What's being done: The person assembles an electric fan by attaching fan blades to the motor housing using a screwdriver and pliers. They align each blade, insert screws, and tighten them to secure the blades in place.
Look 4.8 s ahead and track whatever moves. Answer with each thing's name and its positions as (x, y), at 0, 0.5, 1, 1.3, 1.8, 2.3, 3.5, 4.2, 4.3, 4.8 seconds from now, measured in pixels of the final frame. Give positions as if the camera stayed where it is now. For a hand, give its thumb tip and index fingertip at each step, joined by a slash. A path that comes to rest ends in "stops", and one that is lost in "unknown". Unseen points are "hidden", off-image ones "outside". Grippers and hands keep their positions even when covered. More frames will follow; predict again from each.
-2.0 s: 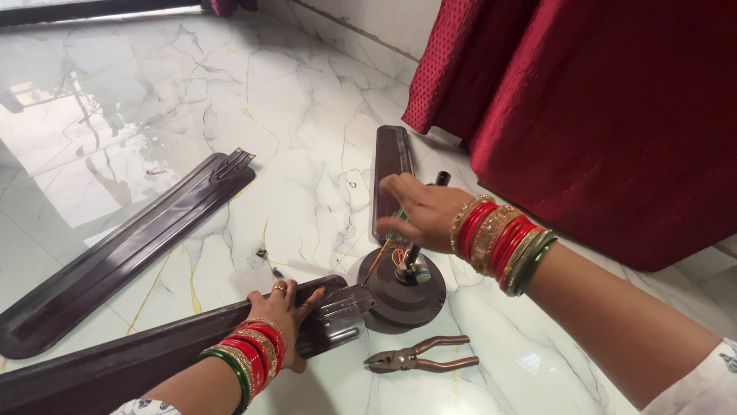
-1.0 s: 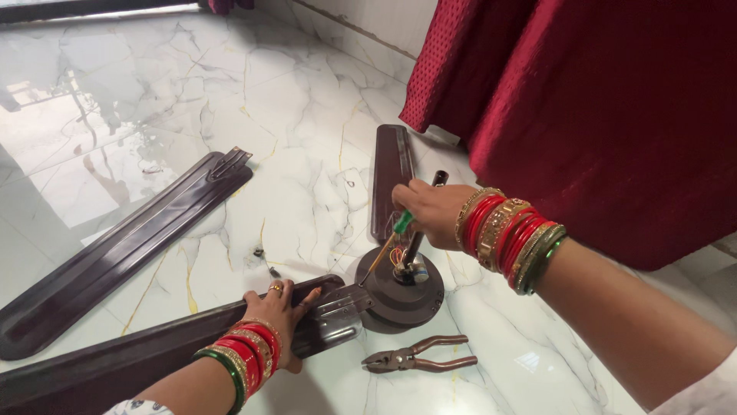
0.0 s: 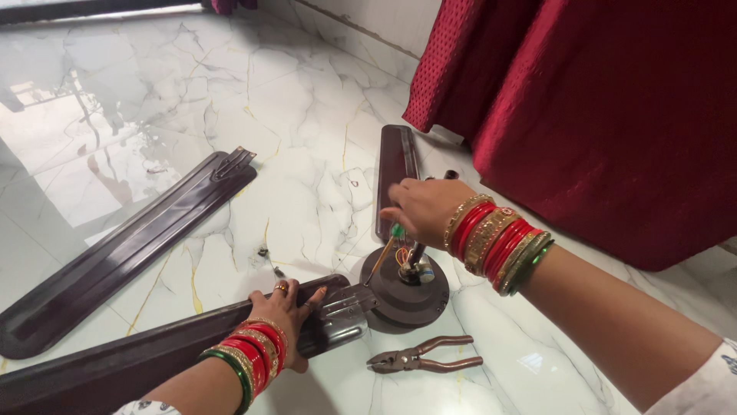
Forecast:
right hand: (378, 217)/(404, 211) (396, 230)/(402, 214) (383, 219)/(403, 207) (405, 232)/(396, 211) (383, 213)/(411, 209) (409, 231)/(401, 214) (395, 222)/(418, 209) (398, 227)/(412, 211) (402, 224)/(413, 212) (412, 229)/(422, 216)

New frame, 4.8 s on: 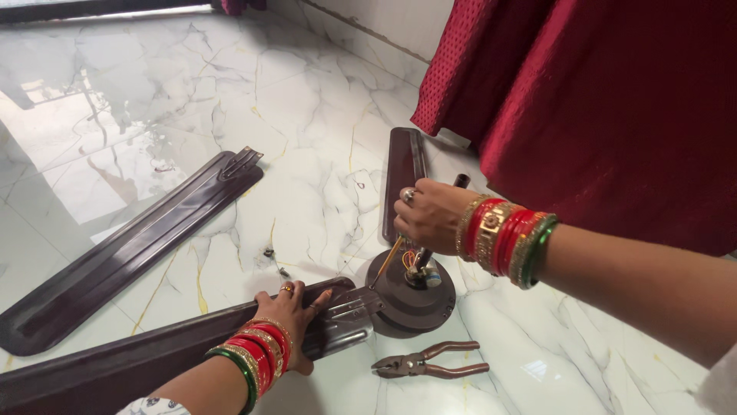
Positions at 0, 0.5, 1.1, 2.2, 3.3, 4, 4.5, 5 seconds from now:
green-handled screwdriver with orange shaft: (398, 244) (396, 247) (424, 246) (418, 248) (399, 246) (387, 251) (391, 251) (394, 263)
dark brown fan blade: (184, 356) (183, 352) (179, 352) (178, 353) (175, 357) (182, 353) (176, 356) (168, 352)
right hand: (416, 232)/(426, 219) (421, 237)/(435, 233) (440, 241)/(446, 234) (436, 243)/(439, 236) (418, 235)/(426, 226) (404, 237)/(412, 232) (404, 242)/(416, 239) (419, 265)/(433, 250)

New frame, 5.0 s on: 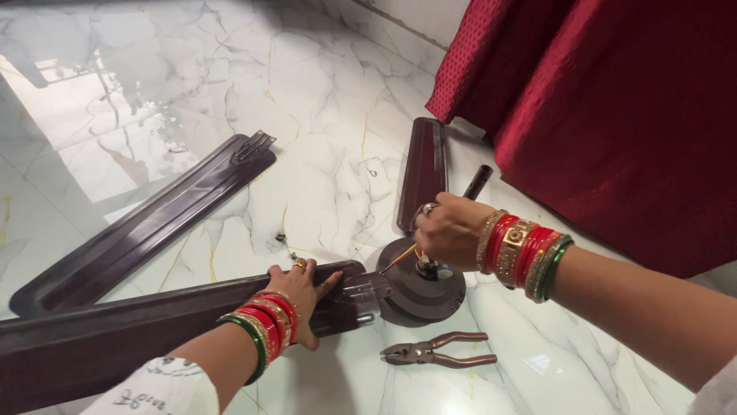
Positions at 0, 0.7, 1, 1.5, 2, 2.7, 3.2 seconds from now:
green-handled screwdriver with orange shaft: (412, 248) (418, 248) (417, 245) (437, 233) (401, 231) (346, 219) (328, 219)
left hand: (309, 350)/(334, 269) (309, 350)/(336, 271) (311, 350)/(335, 268) (312, 350)/(334, 271) (319, 359)/(329, 269) (284, 268)/(271, 248) (287, 274)/(266, 238)
right hand: (437, 252)/(451, 237) (440, 245)/(455, 247) (440, 244)/(453, 244) (458, 239)/(467, 239) (428, 247)/(425, 256) (371, 249)/(368, 238) (350, 241)/(351, 233)

